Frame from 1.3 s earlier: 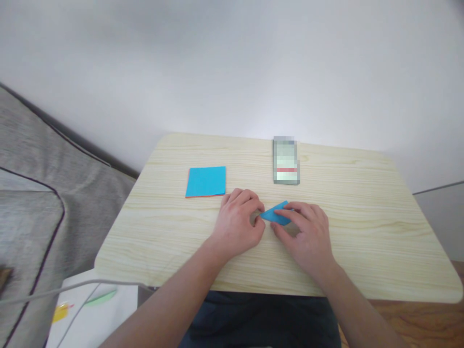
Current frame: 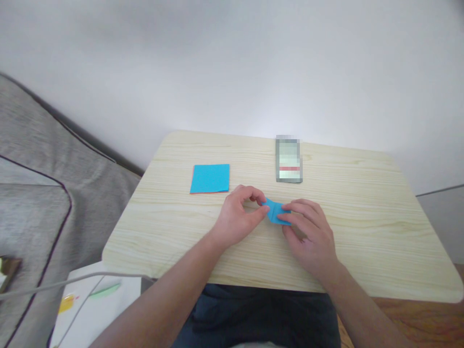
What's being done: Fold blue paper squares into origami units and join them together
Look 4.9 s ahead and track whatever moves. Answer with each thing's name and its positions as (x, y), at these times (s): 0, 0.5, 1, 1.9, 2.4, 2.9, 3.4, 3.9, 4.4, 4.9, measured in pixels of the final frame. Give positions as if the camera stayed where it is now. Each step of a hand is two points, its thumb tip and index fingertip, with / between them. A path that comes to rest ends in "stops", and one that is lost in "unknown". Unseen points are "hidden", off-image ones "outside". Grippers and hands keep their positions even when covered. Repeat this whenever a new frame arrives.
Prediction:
left hand: (266, 207)/(265, 204) (273, 217)/(274, 215) (274, 218)/(277, 215) (272, 220)/(279, 216) (270, 218)/(272, 220) (274, 220)/(274, 220) (276, 221)/(279, 215) (276, 221)/(282, 214) (275, 222)/(281, 215) (274, 220)/(272, 200)
right hand: (288, 223)/(279, 219) (289, 230)/(281, 227) (284, 223)/(285, 221) (283, 221)/(285, 219) (285, 218)/(288, 218) (283, 217)/(288, 218) (287, 215)/(291, 217) (288, 215)/(291, 217) (294, 219)/(293, 213) (297, 220)/(294, 209)

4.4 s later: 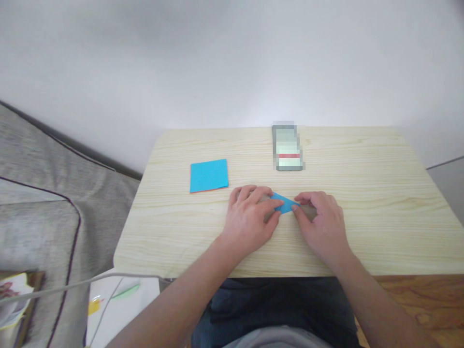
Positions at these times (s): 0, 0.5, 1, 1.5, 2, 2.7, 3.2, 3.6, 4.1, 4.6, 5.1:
folded blue paper origami unit: (284, 204) (282, 202) (284, 203) (287, 205) (287, 212) (287, 213) (300, 142) (298, 81) (302, 84) (316, 75) (318, 78)
left hand: (278, 212)/(284, 204) (278, 210)/(273, 191) (278, 210)/(278, 190) (281, 212)/(281, 194) (283, 221)/(282, 206) (278, 218)/(285, 197) (301, 131)/(292, 141) (309, 48)/(294, 71) (313, 43)/(302, 72) (329, 31)/(301, 67) (343, 20)/(309, 62)
right hand: (297, 207)/(297, 201) (301, 207)/(296, 197) (304, 208)/(298, 198) (295, 208)/(294, 199) (294, 213)/(294, 206) (292, 214)/(288, 203) (304, 143)/(305, 151) (301, 84)/(302, 82) (307, 77)/(305, 94) (315, 105)/(320, 45) (315, 105)/(317, 82)

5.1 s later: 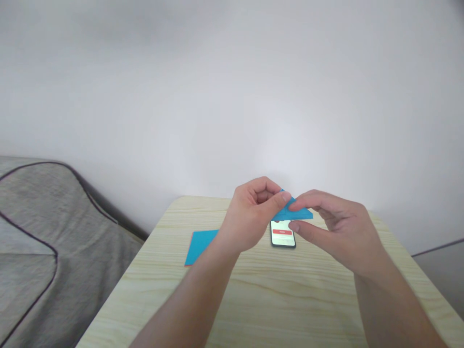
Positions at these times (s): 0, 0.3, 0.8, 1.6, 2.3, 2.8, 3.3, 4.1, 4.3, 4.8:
folded blue paper origami unit: (291, 212) (291, 212) (291, 210) (295, 198) (308, 197) (312, 198) (306, 197) (299, 199) (299, 198) (299, 202)
left hand: (298, 196)/(286, 202) (299, 195)/(286, 202) (299, 195)/(286, 203) (297, 212)/(290, 206) (295, 215)/(291, 205) (293, 214)/(289, 206) (296, 214)/(286, 205) (297, 214)/(288, 208) (296, 209)/(281, 205) (296, 213)/(285, 205)
right hand: (292, 223)/(292, 212) (294, 223)/(292, 211) (296, 219)/(293, 211) (305, 208)/(305, 206) (301, 217)/(299, 208) (304, 214)/(304, 211) (307, 213)/(308, 206) (308, 212)/(313, 210) (308, 210)/(312, 210) (311, 210)/(318, 213)

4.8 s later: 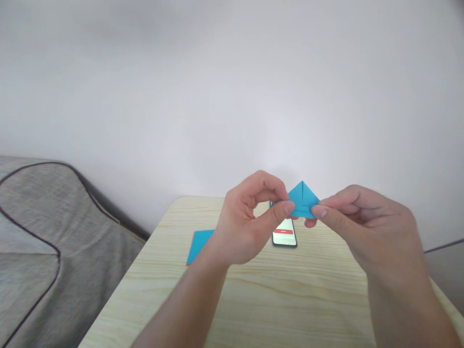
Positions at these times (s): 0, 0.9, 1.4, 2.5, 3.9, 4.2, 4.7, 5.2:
folded blue paper origami unit: (302, 201) (313, 205) (306, 206) (300, 204) (303, 208) (303, 211) (305, 210) (288, 198)
left hand: (299, 212)/(288, 204) (305, 216)/(301, 207) (297, 213)/(290, 205) (289, 206)/(292, 205) (298, 205)/(298, 206) (296, 205)/(297, 201) (296, 201)/(292, 196) (291, 195)/(281, 175)
right hand: (314, 209)/(322, 212) (308, 212)/(309, 187) (312, 212)/(308, 193) (318, 212)/(314, 203) (314, 205)/(313, 207) (316, 204)/(311, 205) (318, 202)/(322, 204) (300, 214)/(299, 220)

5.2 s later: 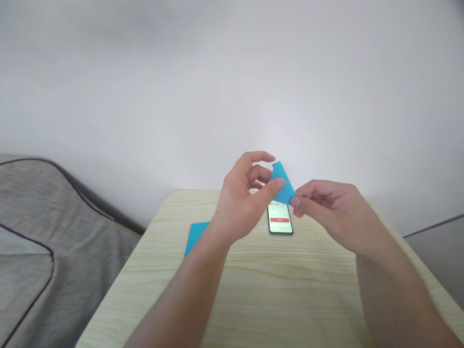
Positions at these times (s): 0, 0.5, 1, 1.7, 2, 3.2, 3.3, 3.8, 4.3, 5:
folded blue paper origami unit: (281, 185) (283, 219) (284, 268) (279, 273) (279, 272) (280, 272) (281, 272) (282, 274) stops
left hand: (284, 181)/(275, 162) (285, 223)/(285, 224) (276, 267)/(276, 252) (270, 280)/(272, 282) (270, 279)/(272, 282) (272, 277)/(269, 278) (271, 277)/(268, 278) (271, 280)/(268, 280) stops
right hand: (293, 200)/(293, 206) (296, 232)/(298, 204) (298, 277)/(291, 271) (294, 285)/(289, 283) (285, 286)/(282, 283) (296, 277)/(299, 279) (297, 280)/(298, 280) (302, 288)/(298, 289) (307, 288)/(303, 284) (299, 288)/(301, 289)

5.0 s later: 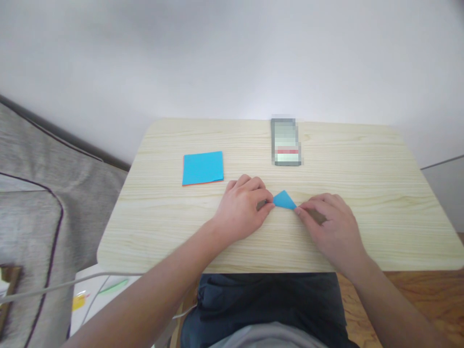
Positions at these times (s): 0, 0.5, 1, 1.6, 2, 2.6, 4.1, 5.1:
folded blue paper origami unit: (283, 200) (284, 200) (283, 201) (284, 201) (284, 200) (284, 200) (277, 210) (282, 209)
left hand: (273, 205)/(271, 205) (273, 202)/(271, 203) (272, 205)/(272, 205) (278, 202)/(273, 206) (278, 203)/(267, 203) (271, 200)/(277, 199) (259, 212)/(269, 211) (257, 211)/(266, 211)
right hand: (300, 209)/(301, 210) (299, 207)/(302, 208) (298, 205)/(301, 209) (300, 203)/(302, 210) (300, 203)/(302, 209) (300, 203)/(303, 209) (277, 212)/(274, 210) (274, 209)/(274, 210)

